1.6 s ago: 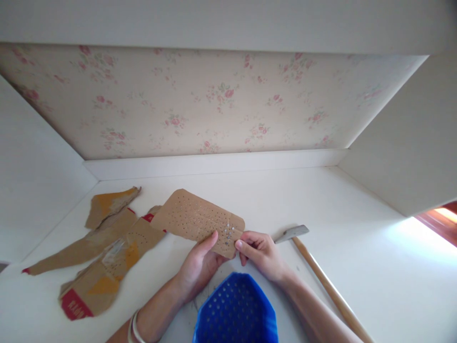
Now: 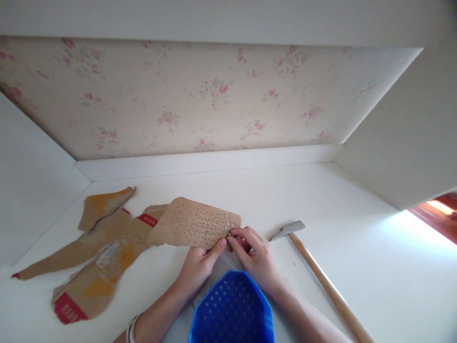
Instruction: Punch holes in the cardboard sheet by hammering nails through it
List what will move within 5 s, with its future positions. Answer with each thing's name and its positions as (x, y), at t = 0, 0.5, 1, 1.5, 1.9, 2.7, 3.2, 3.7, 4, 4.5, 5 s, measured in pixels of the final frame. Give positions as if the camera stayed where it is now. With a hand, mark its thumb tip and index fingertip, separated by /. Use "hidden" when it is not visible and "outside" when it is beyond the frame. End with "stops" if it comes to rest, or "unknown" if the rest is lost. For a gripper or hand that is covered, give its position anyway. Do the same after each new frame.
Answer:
perforated cardboard sheet: (196, 224) (197, 226) (199, 221) (193, 214) (207, 208) (208, 212) (209, 214) (216, 218) (217, 219) (219, 222) (220, 223)
left hand: (226, 239)/(230, 235) (227, 241)/(232, 242) (223, 236)/(228, 248) (217, 232)/(223, 239) (219, 232)/(222, 237) unknown

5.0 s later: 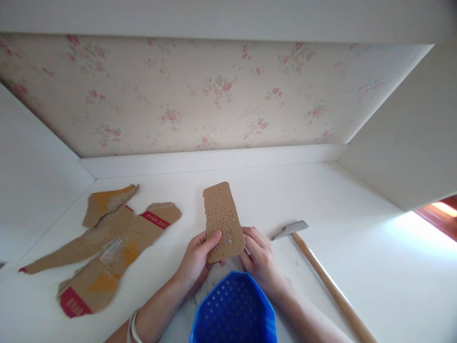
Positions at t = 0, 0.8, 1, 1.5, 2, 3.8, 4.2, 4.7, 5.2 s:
perforated cardboard sheet: (223, 222) (220, 221) (219, 220) (219, 219) (214, 215) (211, 211) (222, 218) (226, 222) (203, 200)
left hand: (223, 233)/(226, 238) (223, 231)/(226, 234) (222, 230)/(225, 232) (223, 232)/(224, 235) (219, 228)/(221, 230) (218, 230)/(220, 239) (221, 232)/(224, 237) (225, 236)/(229, 244) (217, 231)/(214, 244)
right hand: (237, 244)/(226, 239) (235, 243)/(231, 242) (233, 243)/(227, 237) (234, 244)/(224, 246) (239, 240)/(237, 242) (231, 242)/(227, 231) (233, 246)/(222, 247) (235, 247)/(230, 259) (237, 239)/(239, 236)

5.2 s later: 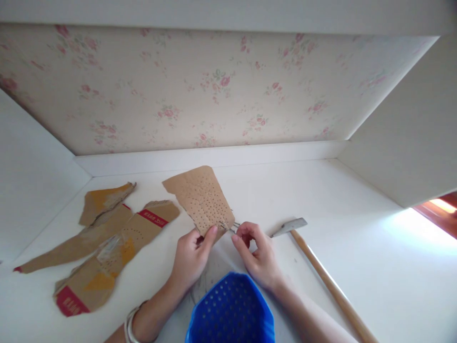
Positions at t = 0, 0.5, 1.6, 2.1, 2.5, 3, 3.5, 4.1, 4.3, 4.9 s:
perforated cardboard sheet: (201, 198) (226, 208) (195, 196) (189, 197) (208, 204) (178, 193) (185, 197) (187, 197) (188, 198) (193, 199)
left hand: (215, 229)/(213, 242) (221, 237)/(218, 248) (207, 223)/(205, 237) (203, 219)/(207, 229) (219, 232)/(213, 251) (197, 214)/(202, 223) (200, 216)/(202, 218) (203, 217)/(203, 219) stops
right hand: (235, 237)/(237, 234) (232, 241)/(227, 241) (233, 236)/(227, 239) (233, 234)/(227, 234) (224, 246)/(225, 244) (232, 241)/(231, 252) (233, 238)/(231, 240) stops

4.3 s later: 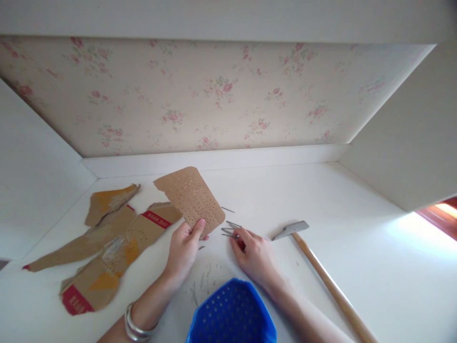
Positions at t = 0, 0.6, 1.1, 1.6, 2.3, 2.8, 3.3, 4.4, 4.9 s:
perforated cardboard sheet: (191, 199) (196, 201) (197, 201) (197, 201) (176, 225) (180, 245) stops
left hand: (206, 219)/(206, 222) (207, 222)/(207, 223) (209, 222)/(209, 223) (208, 220)/(208, 222) (181, 237)/(180, 235) (171, 296)/(177, 303) unknown
right hand: (234, 239)/(233, 242) (235, 240)/(232, 242) (235, 240)/(231, 242) (234, 239)/(231, 243) (240, 231)/(237, 234) (250, 243)/(245, 248) (317, 329)/outside outside (293, 338)/outside

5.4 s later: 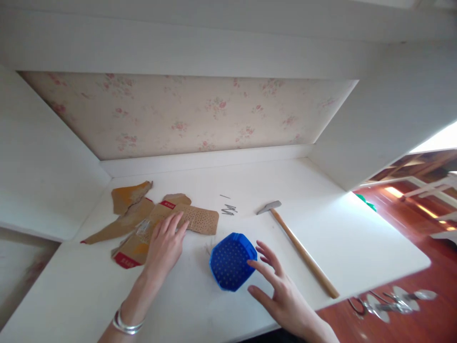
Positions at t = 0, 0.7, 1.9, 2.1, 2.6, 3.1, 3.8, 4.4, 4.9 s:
perforated cardboard sheet: (195, 220) (200, 215) (232, 235) (231, 239) (228, 238) (226, 237) (227, 239) (230, 235) (230, 235)
blue plastic basket: (233, 261) (240, 238) (239, 223) stops
single steel nail: hidden hidden hidden hidden (239, 195) (267, 222) (247, 217) (245, 216) (250, 216)
left hand: (182, 231)/(189, 221) (178, 229)/(197, 215) (253, 258)/(255, 240) (260, 259)/(263, 243) (253, 258)/(261, 245) (252, 260)/(259, 249) (256, 261)/(262, 247) (245, 221)/(247, 210) (249, 218)/(255, 216)
right hand: (254, 287)/(247, 264) (255, 256)/(255, 239) (245, 203)/(245, 206) (233, 204)/(232, 202) (239, 197)/(238, 195) (272, 222)/(267, 219) (252, 217)/(245, 218) (250, 219)/(240, 215) (255, 220)/(247, 220)

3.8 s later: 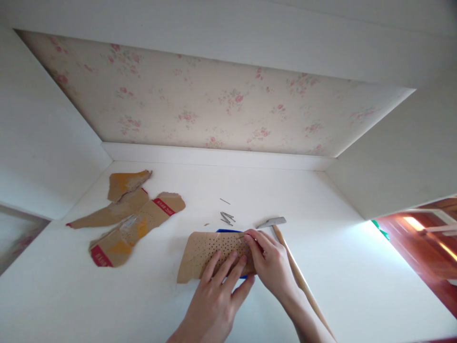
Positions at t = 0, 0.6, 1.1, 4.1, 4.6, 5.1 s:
wooden-handled hammer: (294, 267) (294, 267) (294, 267) hidden hidden (279, 272)
left hand: (245, 290)/(255, 274) (241, 243)/(245, 229) (246, 238)/(254, 238) (241, 235)/(247, 242) (242, 235)/(248, 244) (242, 235)/(249, 238)

